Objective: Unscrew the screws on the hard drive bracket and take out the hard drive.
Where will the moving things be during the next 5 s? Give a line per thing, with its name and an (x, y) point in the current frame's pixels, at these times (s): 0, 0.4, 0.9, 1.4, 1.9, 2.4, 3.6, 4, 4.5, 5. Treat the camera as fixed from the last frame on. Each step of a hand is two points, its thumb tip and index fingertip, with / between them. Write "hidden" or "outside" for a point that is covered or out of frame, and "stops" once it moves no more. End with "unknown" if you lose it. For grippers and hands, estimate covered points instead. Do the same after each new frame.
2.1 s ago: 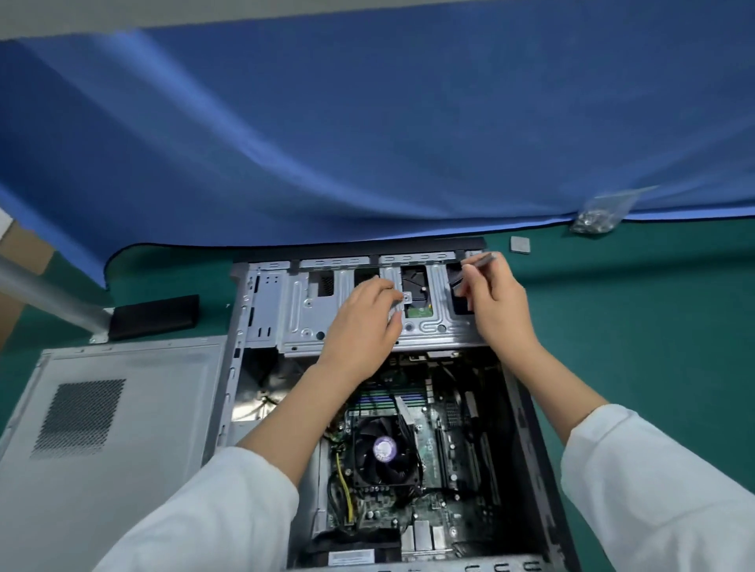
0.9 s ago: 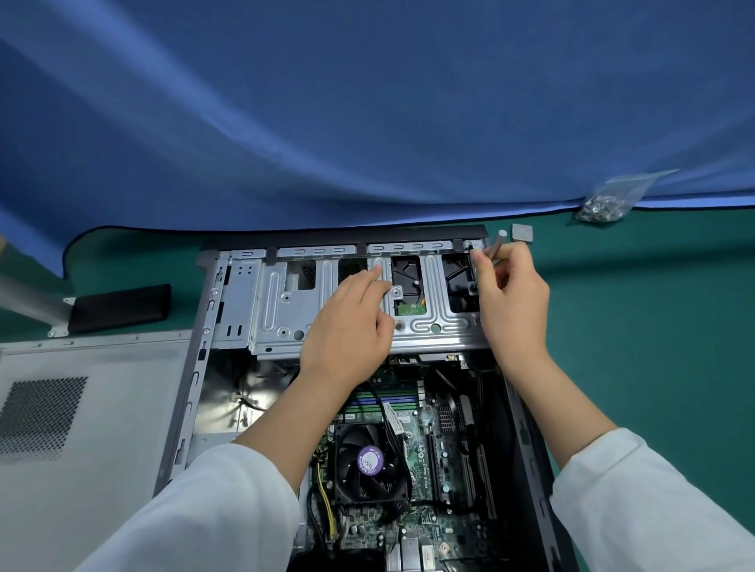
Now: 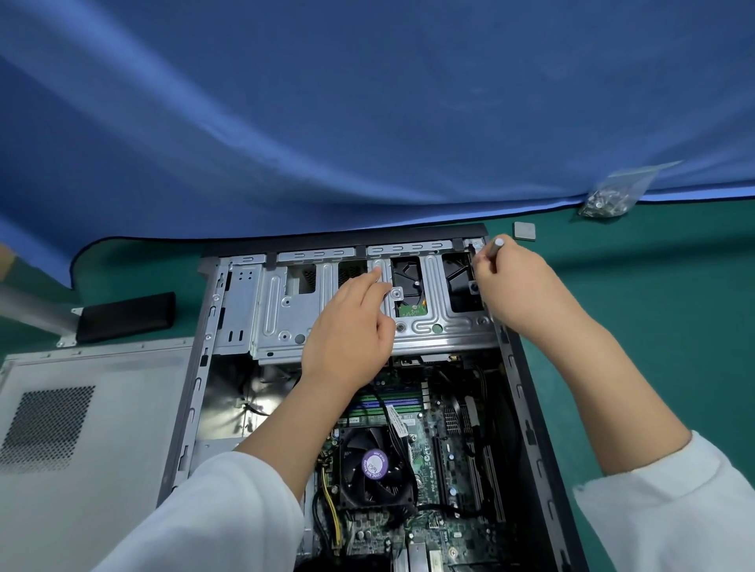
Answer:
left hand: (376, 312)/(386, 288) (376, 313)/(387, 288) (376, 312)/(387, 287) (404, 298)/(411, 276) (472, 291)/(467, 274) (473, 287)/(470, 278) (475, 287)/(473, 277) (476, 286)/(474, 275) (473, 283)/(474, 276) (470, 282)/(471, 277)
right hand: (485, 250)/(485, 263) (481, 241)/(484, 251) (480, 241)/(488, 262) (486, 259)/(479, 260) (482, 247)/(484, 245) (475, 234)/(485, 243) (482, 253)/(478, 249) (473, 243)/(481, 263) (474, 244)/(481, 260) (479, 242)/(480, 243)

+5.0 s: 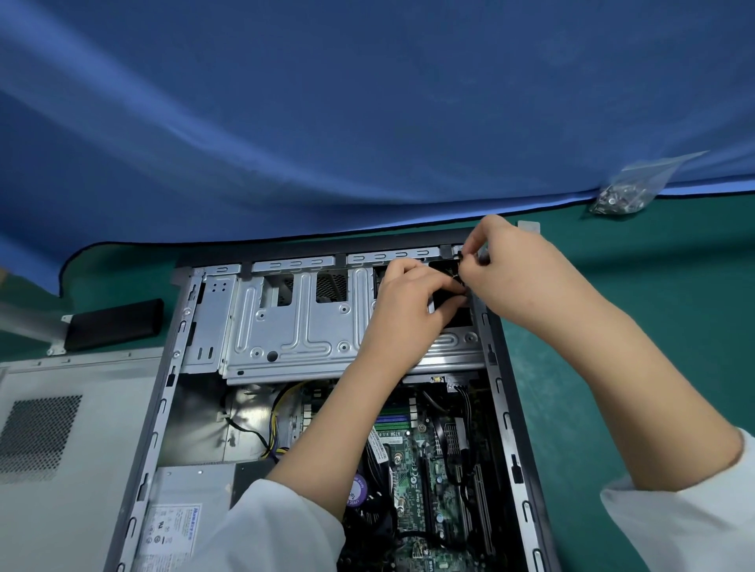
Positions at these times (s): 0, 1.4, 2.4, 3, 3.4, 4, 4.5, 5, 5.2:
slim silver screwdriver: hidden hidden (516, 262) (494, 258) (489, 265) (488, 256) (476, 254) stops
right hand: (465, 252)/(467, 252) (460, 275)/(456, 273) (506, 247)/(490, 257) (472, 255)/(476, 270) (468, 260)/(475, 279) (464, 261)/(476, 265) (464, 260)/(465, 249) (457, 245)/(469, 255) (463, 265)/(453, 256)

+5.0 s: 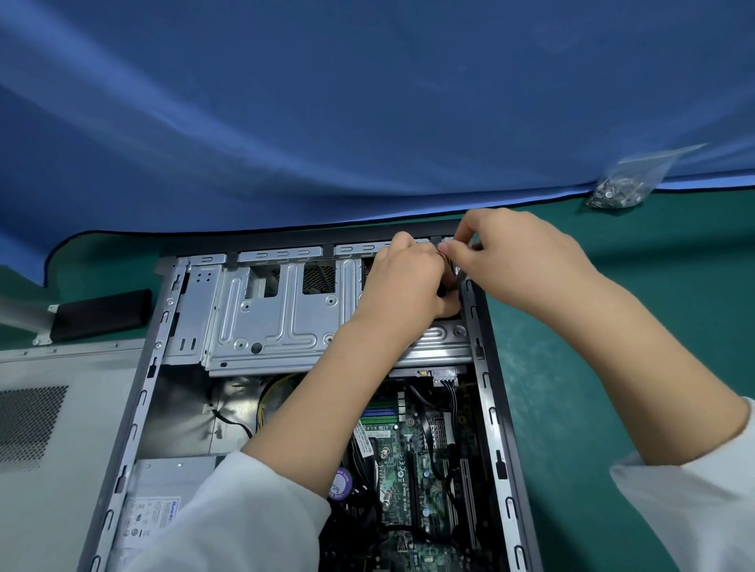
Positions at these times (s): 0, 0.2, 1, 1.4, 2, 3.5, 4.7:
slim silver screwdriver: (464, 245) (464, 245) (484, 229) (404, 248) (182, 272) (183, 281) (393, 304)
small silver screw: hidden hidden hidden (366, 269) (150, 299) hidden hidden
left hand: (453, 292)/(445, 286) (451, 290)/(439, 287) (449, 270)/(446, 278) (360, 263)/(357, 261) (140, 302)/(161, 295) (186, 304)/(193, 300) (356, 346)/(354, 329)
right hand: (444, 236)/(457, 247) (451, 256)/(440, 247) (465, 215)/(458, 238) (381, 244)/(373, 254) (163, 298)/(158, 298) (182, 295)/(165, 298) (387, 285)/(373, 309)

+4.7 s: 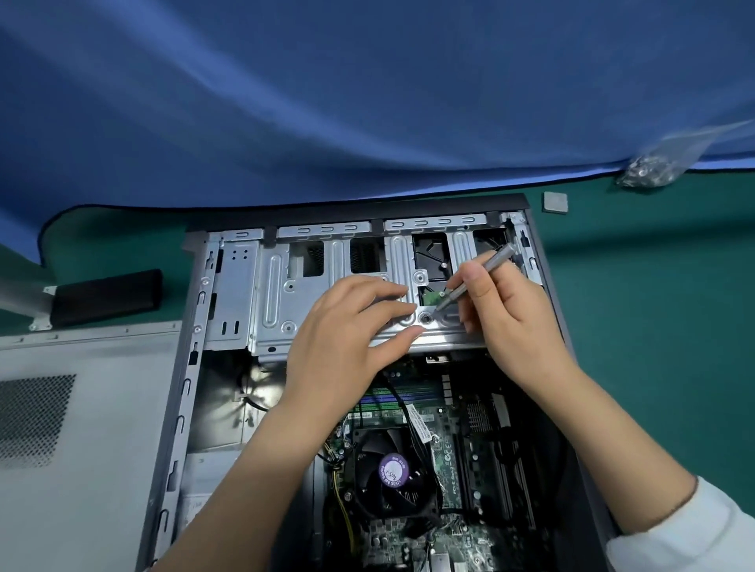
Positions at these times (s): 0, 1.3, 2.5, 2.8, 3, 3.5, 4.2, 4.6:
slim silver screwdriver: (472, 281) (432, 272) hidden hidden hidden hidden hidden hidden
left hand: (419, 327)/(410, 309) (424, 308)/(430, 304) (447, 306)/(440, 296) (436, 302)/(445, 302) (449, 307)/(445, 303) (449, 308)/(445, 304) (433, 303)/(437, 280) (439, 311)/(434, 283)
right hand: (464, 260)/(449, 286) (402, 287)/(425, 277) (402, 262)/(406, 257) (414, 266)/(404, 249) (404, 261)/(417, 254) (406, 257)/(418, 252) (411, 261)/(395, 240) (415, 270)/(401, 255)

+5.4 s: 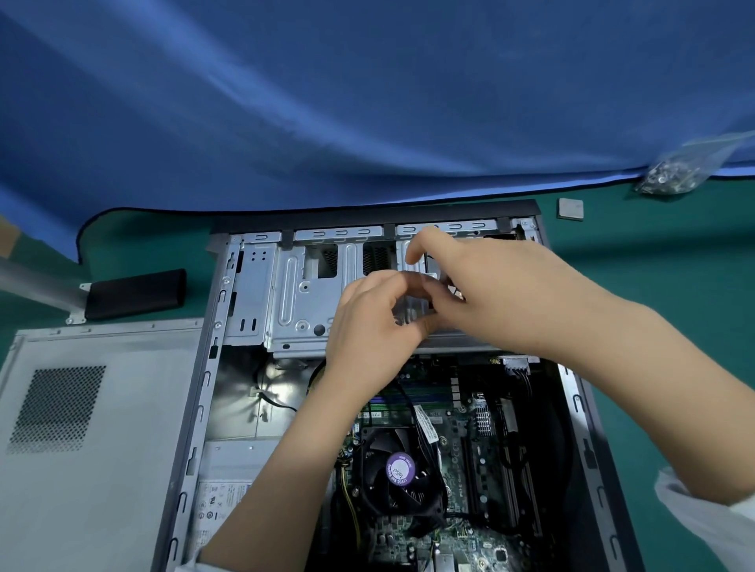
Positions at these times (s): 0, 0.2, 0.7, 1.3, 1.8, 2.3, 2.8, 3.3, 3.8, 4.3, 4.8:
slim silver screwdriver: hidden hidden hidden hidden hidden (496, 258) (505, 285) (485, 284) (357, 256) (279, 266) (261, 252)
small silver screw: hidden hidden hidden hidden hidden hidden hidden (417, 295) (313, 271) (231, 293) (167, 272)
left hand: (447, 312)/(444, 299) (446, 308)/(445, 310) (444, 315)/(433, 311) (457, 324)/(443, 302) (437, 322)/(438, 300) (437, 321)/(434, 310) (434, 320)/(435, 310) (412, 299)/(385, 276) (308, 275)/(314, 262) (234, 294)/(253, 282) (177, 272)/(177, 274)
right hand: (416, 276)/(409, 256) (411, 273)/(419, 270) (418, 272)/(408, 264) (425, 280)/(413, 261) (427, 282)/(414, 262) (461, 258)/(443, 251) (466, 272)/(469, 283) (434, 303)/(433, 282) (311, 276)/(304, 264) (230, 298)/(248, 294) (221, 275)/(257, 280)

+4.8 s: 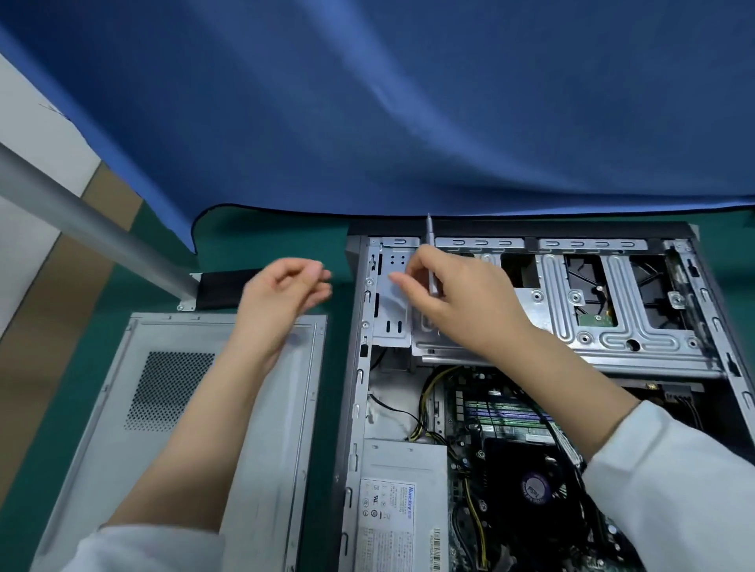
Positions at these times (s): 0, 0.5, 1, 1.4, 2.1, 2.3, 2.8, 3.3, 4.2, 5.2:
slim silver screwdriver: (431, 256) (431, 258) (427, 256) (354, 277) (334, 356) (333, 357) hidden hidden hidden hidden
small silver screw: (322, 269) hidden hidden hidden (341, 285) (341, 285) hidden hidden hidden hidden
black hard drive with green circuit board: (619, 311) (619, 311) (619, 311) (619, 311) (619, 311) (619, 311) (619, 311) (619, 311) (634, 348) (581, 468)
left hand: (323, 269)/(322, 271) (322, 281)/(327, 278) (292, 246)/(295, 242) (339, 245)/(360, 266) (326, 341)/(320, 348) (329, 336)/(320, 344) (458, 312)/(463, 308) (555, 343)/(551, 322) (607, 378)/(600, 366) (647, 531)/(594, 478)
right hand: (390, 276)/(413, 283) (403, 277)/(411, 288) (413, 266)/(409, 232) (339, 310)/(347, 256) (433, 293)/(420, 288) (434, 293)/(419, 287) (567, 306)/(556, 304) (629, 386)/(716, 403) (737, 438)/(746, 445) (587, 452)/(563, 391)

